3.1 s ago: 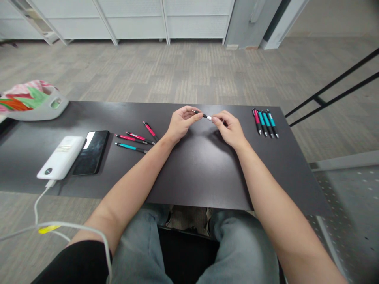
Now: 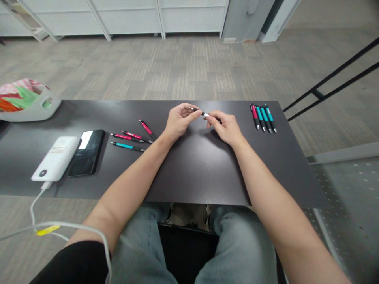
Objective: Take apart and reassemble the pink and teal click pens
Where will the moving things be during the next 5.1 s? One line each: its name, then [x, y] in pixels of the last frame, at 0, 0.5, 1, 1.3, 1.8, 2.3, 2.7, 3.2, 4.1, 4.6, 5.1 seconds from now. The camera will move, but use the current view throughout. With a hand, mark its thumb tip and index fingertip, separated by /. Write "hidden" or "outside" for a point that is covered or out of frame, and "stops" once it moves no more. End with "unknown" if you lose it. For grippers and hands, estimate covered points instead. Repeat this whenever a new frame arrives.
white click pen: [206, 115] [208, 114] [211, 111] [209, 112] [208, 113] [207, 114] [207, 115] [207, 115] [208, 115] [208, 116] [212, 108]
left hand: [207, 112]/[194, 111] [208, 120]/[195, 110] [195, 103]/[187, 108] [196, 98]/[189, 103] [202, 105]/[194, 108] [200, 107]/[195, 109] [203, 106]/[195, 108] [203, 105]/[194, 108] [204, 103]/[195, 109] [205, 104]/[196, 109] [202, 102]/[195, 105]
right hand: [199, 119]/[204, 123] [203, 114]/[204, 120] [203, 113]/[209, 116] [203, 116]/[207, 118] [202, 115]/[208, 119] [201, 115]/[208, 120] [201, 115]/[207, 120] [199, 118]/[206, 122] [198, 119]/[205, 123] [202, 116]/[203, 125] [211, 104]/[217, 106]

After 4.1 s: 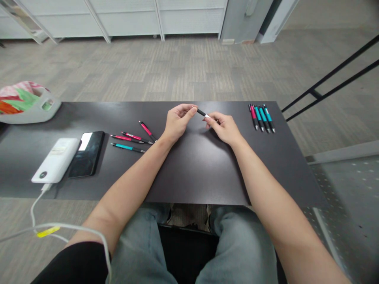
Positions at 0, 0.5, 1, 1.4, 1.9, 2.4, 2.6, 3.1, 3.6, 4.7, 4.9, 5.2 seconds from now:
white click pen: [207, 116] [208, 116] [211, 109] [221, 111] [217, 118] [227, 112] [237, 112] [239, 121] [250, 116] stops
left hand: [204, 104]/[195, 109] [205, 104]/[196, 109] [202, 103]/[195, 106] [200, 104]/[196, 113] [200, 107]/[195, 115] [203, 117]/[199, 122] [204, 119]/[199, 122] [204, 114]/[203, 122] [204, 113]/[202, 122] unknown
right hand: [198, 120]/[204, 123] [201, 116]/[202, 125] [210, 105]/[216, 107] [221, 98]/[229, 95] [212, 103]/[218, 97] [216, 99]/[222, 101] [226, 109]/[233, 108] [239, 126]/[244, 128] [251, 126]/[254, 129] [166, 130]/[170, 129] [137, 143]/[135, 137] [130, 148]/[120, 142]

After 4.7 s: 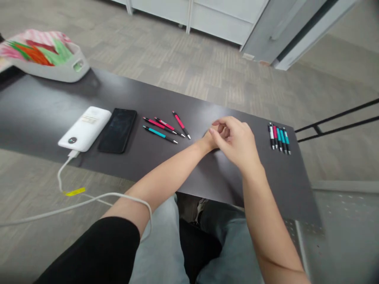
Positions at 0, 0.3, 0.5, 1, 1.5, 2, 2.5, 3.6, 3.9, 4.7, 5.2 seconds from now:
teal click pen: [159, 134] [159, 134] [154, 131] [197, 102] [250, 121] [244, 119] [238, 118] [233, 120] [233, 121] [240, 116] [239, 118]
right hand: [207, 128]/[210, 128] [169, 132]/[167, 125] [159, 135]/[149, 127] [194, 96]/[196, 66] [252, 114]/[257, 106] [245, 110]/[249, 107] [232, 117]/[229, 122] [225, 121]/[220, 118] [220, 124]/[219, 115] [233, 111]/[232, 118] [233, 114]/[228, 121]

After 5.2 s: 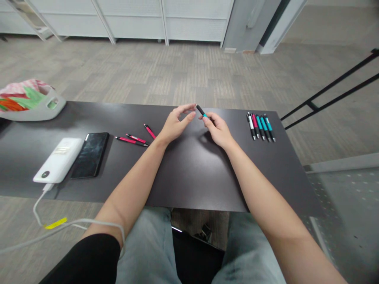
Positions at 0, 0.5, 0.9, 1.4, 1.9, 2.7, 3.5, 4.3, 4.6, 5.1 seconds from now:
teal click pen: [205, 116] [196, 117] [195, 116] [199, 120] [197, 119] [202, 120] [211, 118] [214, 118] [217, 117] [220, 115]
black pen grip section: hidden hidden hidden hidden hidden hidden [184, 103] [182, 107] [180, 101] [191, 118]
white ink refill: hidden hidden hidden hidden hidden hidden [197, 105] [196, 114] [203, 110] [206, 105]
left hand: [198, 114]/[194, 108] [195, 101]/[196, 110] [199, 100]/[192, 109] [201, 103]/[192, 112] [201, 102]/[191, 113] [200, 103]/[191, 112] [183, 90]/[182, 100] [179, 89]/[180, 103] [180, 92]/[178, 101] [195, 120]/[191, 122]

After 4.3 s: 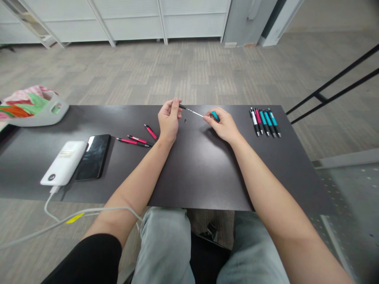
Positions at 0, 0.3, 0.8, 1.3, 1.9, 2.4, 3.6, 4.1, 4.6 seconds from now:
black pen grip section: [182, 106] [179, 100] [191, 117] [190, 120] stops
white ink refill: [196, 113] [203, 108] [206, 103] [204, 106] [205, 104] [204, 106] [196, 111] [202, 105] [199, 118]
small metal pen spring: hidden [196, 100] [202, 96] [199, 99] [201, 97] [198, 100] [186, 105] hidden hidden
left hand: [178, 87]/[180, 102] [179, 91]/[178, 100] [196, 119]/[191, 121] [194, 121]/[190, 123] [192, 127]/[193, 119] [189, 128]/[192, 117] [187, 97]/[181, 105] [192, 120]/[193, 114] [195, 125]/[196, 119]
right hand: [198, 117]/[204, 120] [200, 112]/[210, 117] [202, 107]/[213, 114] [200, 109]/[211, 116] [199, 109]/[212, 114] [200, 111]/[211, 116] [199, 116]/[202, 119] [202, 113]/[209, 116] [199, 123]/[203, 127]

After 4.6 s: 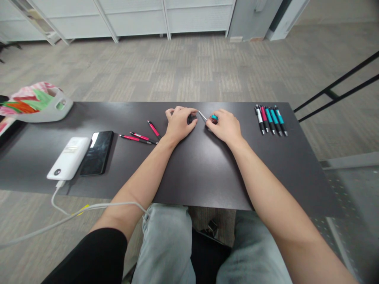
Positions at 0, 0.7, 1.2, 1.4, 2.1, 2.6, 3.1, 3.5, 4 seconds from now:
left hand: [198, 122]/[199, 116] [198, 121]/[198, 116] [195, 123]/[193, 114] [195, 123]/[194, 115] [191, 120]/[194, 111] [187, 109]/[189, 106] [190, 109]/[190, 109] [190, 110]/[191, 110] [193, 111]/[192, 110]
right hand: [202, 120]/[206, 124] [200, 124]/[197, 123] [199, 124]/[198, 122] [197, 124]/[198, 122] [200, 114]/[202, 111] [202, 115]/[202, 114] [205, 120]/[209, 118] [203, 117]/[208, 116] [202, 114]/[207, 115]

